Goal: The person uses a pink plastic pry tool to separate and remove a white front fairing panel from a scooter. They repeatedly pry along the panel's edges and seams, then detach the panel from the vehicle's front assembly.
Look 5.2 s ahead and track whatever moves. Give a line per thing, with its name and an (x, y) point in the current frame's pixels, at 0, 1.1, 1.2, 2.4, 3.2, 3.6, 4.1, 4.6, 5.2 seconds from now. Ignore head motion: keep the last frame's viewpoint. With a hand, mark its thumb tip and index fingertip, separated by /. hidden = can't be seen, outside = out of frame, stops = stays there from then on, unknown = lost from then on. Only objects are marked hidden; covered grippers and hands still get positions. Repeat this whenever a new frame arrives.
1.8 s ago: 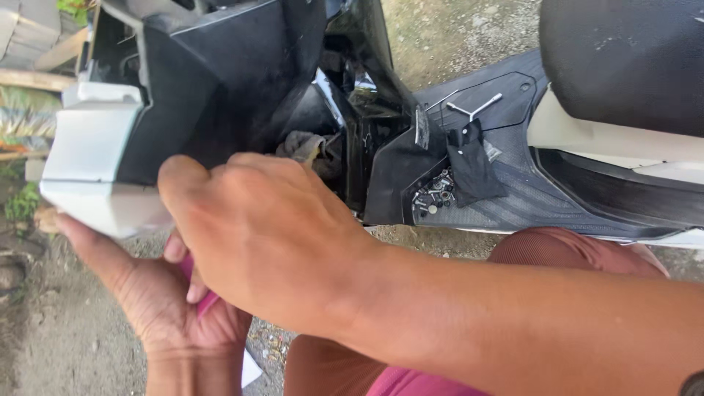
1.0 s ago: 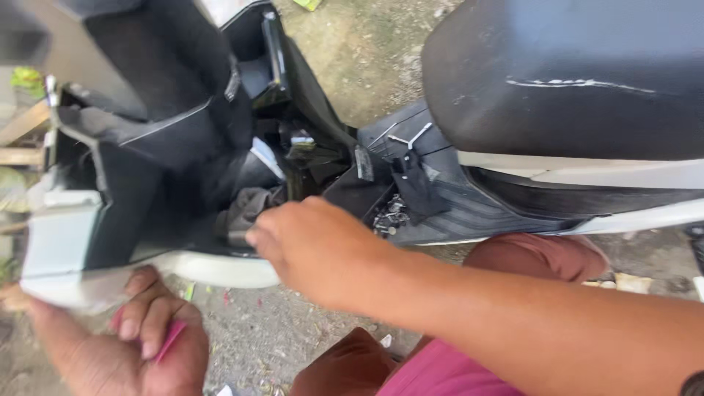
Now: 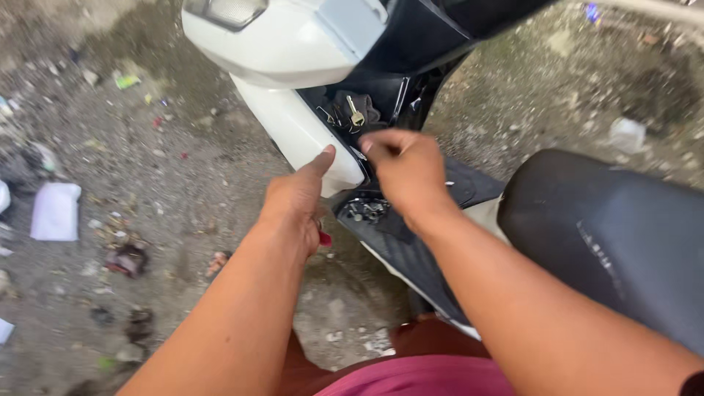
pink plastic pry tool: (323, 236) (332, 193) (327, 198) (304, 145) (293, 154) (309, 157) (324, 153) (361, 161) (417, 190)
white front fairing panel: (280, 38) (280, 38) (280, 38) (246, 32) (238, 22) (249, 25) outside outside outside
left hand: (330, 150)/(321, 172) (337, 142)/(296, 139) (334, 142)/(289, 140) (216, 24)/(290, 58) (198, 11)/(280, 52) (203, 19)/(283, 60) (213, 72)/(288, 73) (265, 80)/(302, 83) (309, 102)/(343, 82)
right hand: (369, 142)/(368, 138) (332, 172)/(334, 161) (336, 169)/(334, 162) (342, 11)/(322, 82) outside/(304, 45) (357, 2)/(312, 54) outside/(311, 52) (361, 16)/(331, 75) (436, 173)/(387, 118)

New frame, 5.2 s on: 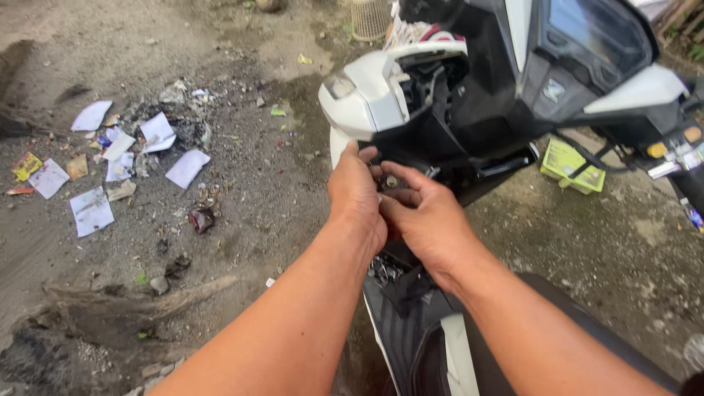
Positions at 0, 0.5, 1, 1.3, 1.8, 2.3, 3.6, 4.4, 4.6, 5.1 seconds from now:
pink plastic pry tool: (381, 221) (396, 248) (411, 266) (412, 267) (443, 237) (436, 190) (392, 155) (394, 150) (394, 151) (397, 156)
white front fairing panel: (361, 97) (361, 97) (361, 97) (361, 97) (361, 97) (381, 91) (383, 87) (374, 98) (375, 99) (379, 106)
left hand: (349, 145)/(376, 149) (389, 213)/(398, 207) (392, 243)/(395, 227) (392, 243)/(395, 228) (379, 222)/(367, 204) (373, 165)/(362, 95) (379, 151)/(379, 89) (352, 88)/(376, 115) (353, 89)/(378, 118) (347, 93)/(384, 115)
right hand: (376, 196)/(376, 168) (407, 251)/(387, 227) (419, 263)/(395, 243) (417, 264)/(393, 248) (443, 225)/(431, 244) (432, 191)/(427, 163) (408, 109)/(387, 120) (403, 93)/(392, 106) (404, 96)/(392, 107) (427, 105)/(400, 134)

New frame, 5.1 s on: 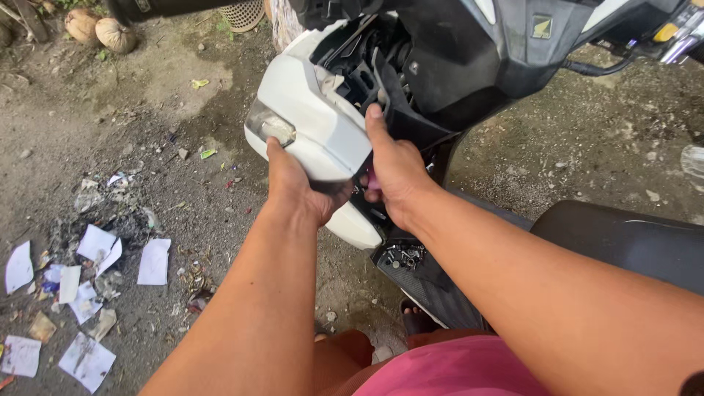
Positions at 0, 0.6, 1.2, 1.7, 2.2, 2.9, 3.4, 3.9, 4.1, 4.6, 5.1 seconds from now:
pink plastic pry tool: (373, 178) (379, 191) (367, 182) (298, 229) (199, 127) (250, 31) (335, 5) outside outside outside outside
white front fairing panel: (308, 119) (302, 119) (307, 128) (337, 127) (374, 131) stops
scooter handlebar with dashboard: (539, 22) (539, 22) (539, 22) (539, 22) (539, 22) (539, 22) (539, 22) (539, 22) (539, 22) (539, 22) (429, 79)
left hand: (271, 135)/(325, 132) (263, 147)/(317, 153) (278, 154)/(325, 167) (250, 147)/(259, 159) (176, 123)/(189, 126) (243, 20)/(252, 30) outside/(344, 7) outside/(450, 11) outside outside (629, 9)/(638, 33)
right hand: (375, 106)/(361, 151) (397, 131)/(350, 157) (359, 129)/(339, 139) (280, 201)/(281, 211) (195, 120)/(200, 119) (254, 23)/(255, 25) outside outside outside outside outside

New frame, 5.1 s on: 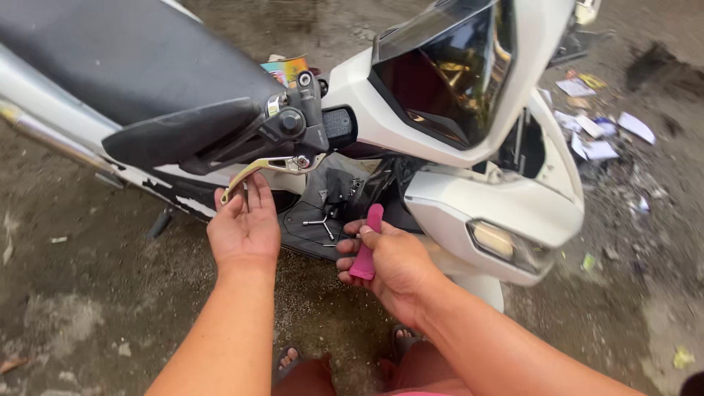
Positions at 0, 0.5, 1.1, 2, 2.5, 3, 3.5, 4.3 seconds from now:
pink plastic pry tool: (367, 242) (365, 257) (448, 204) (433, 234) (403, 220) (407, 222) (400, 177) (404, 152)
white front fairing panel: (506, 215) (506, 215) (506, 215) (460, 182) (452, 189) (471, 207) (506, 195) (506, 195)
scooter handlebar with dashboard: (429, 82) (419, 71) (426, 96) outside stops
left hand: (236, 199)/(226, 188) (281, 210)/(293, 213) (408, 202)/(429, 206) (390, 153)/(388, 164) (420, 175)/(411, 174) (415, 155)/(419, 178) (436, 145)/(450, 153) (438, 107)/(440, 108)
right hand: (367, 227)/(351, 230) (367, 241)/(350, 241) (446, 214)/(421, 204) (448, 199)/(428, 210) (442, 185)/(417, 182) (425, 213)/(409, 211) (407, 176)/(402, 174) (411, 145)/(411, 151)

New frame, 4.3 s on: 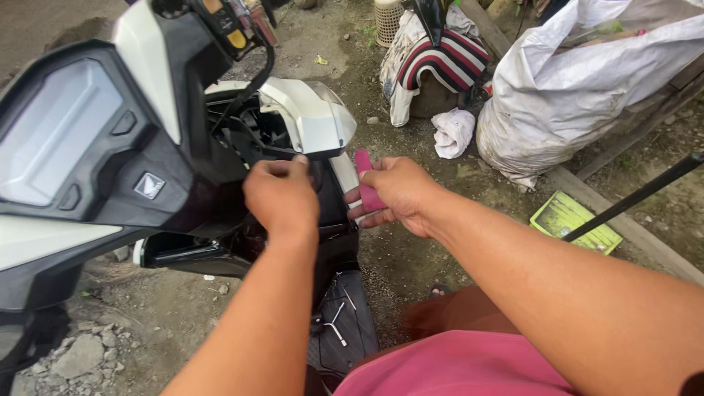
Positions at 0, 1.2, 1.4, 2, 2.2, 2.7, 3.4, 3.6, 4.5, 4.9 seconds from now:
pink plastic pry tool: (367, 183) (358, 162) (359, 162) (350, 164) (346, 161) (344, 158) (342, 158) (341, 159) (352, 161) (352, 165)
white front fairing panel: (310, 116) (315, 112) (323, 112) (331, 107) (321, 108) (324, 110) (320, 112) (321, 110) (324, 108) (324, 105)
left hand: (306, 158)/(297, 163) (336, 155)/(325, 104) (340, 153)/(328, 103) (337, 149)/(334, 100) (332, 153)/(330, 104) (331, 152)/(328, 103) (319, 171)/(330, 111) (326, 155)/(338, 103) (322, 152)/(338, 105) (326, 154)/(335, 98)
right hand: (363, 174)/(359, 179) (353, 167)/(354, 175) (353, 168)/(355, 170) (345, 169)/(348, 180) (346, 165)/(349, 175) (341, 164)/(343, 173) (339, 164)/(342, 173) (339, 164)/(341, 168) (345, 165)/(344, 167) (350, 166)/(356, 155)

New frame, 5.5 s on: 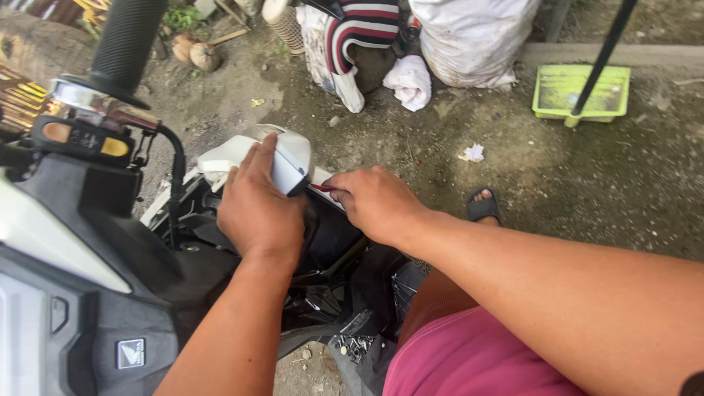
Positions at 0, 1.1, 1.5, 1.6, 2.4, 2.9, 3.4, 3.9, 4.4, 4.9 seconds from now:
pink plastic pry tool: (323, 189) (312, 182) (304, 135) (314, 134) (327, 195) (339, 184) (345, 180) (378, 175) (407, 170) (364, 134)
white front fairing panel: (264, 156) (264, 155) (261, 157) (260, 158) (256, 159) (240, 173) (244, 171) (267, 167) (233, 96) (233, 96)
left hand: (300, 200)/(269, 135) (301, 183)/(278, 130) (308, 185)/(281, 129) (305, 185)/(274, 130) (296, 192)/(239, 153) (251, 210)/(292, 202) (224, 189)/(252, 166) (249, 171)/(284, 177) (325, 178)/(344, 174) (365, 174)/(376, 177)
right hand: (338, 192)/(325, 186) (315, 193)/(324, 194) (306, 140)/(319, 154) (314, 141)/(320, 154) (317, 193)/(306, 187) (330, 176)/(328, 174) (333, 183)/(318, 161) (320, 182)/(286, 131) (344, 152)/(360, 168) (349, 167)/(355, 148)

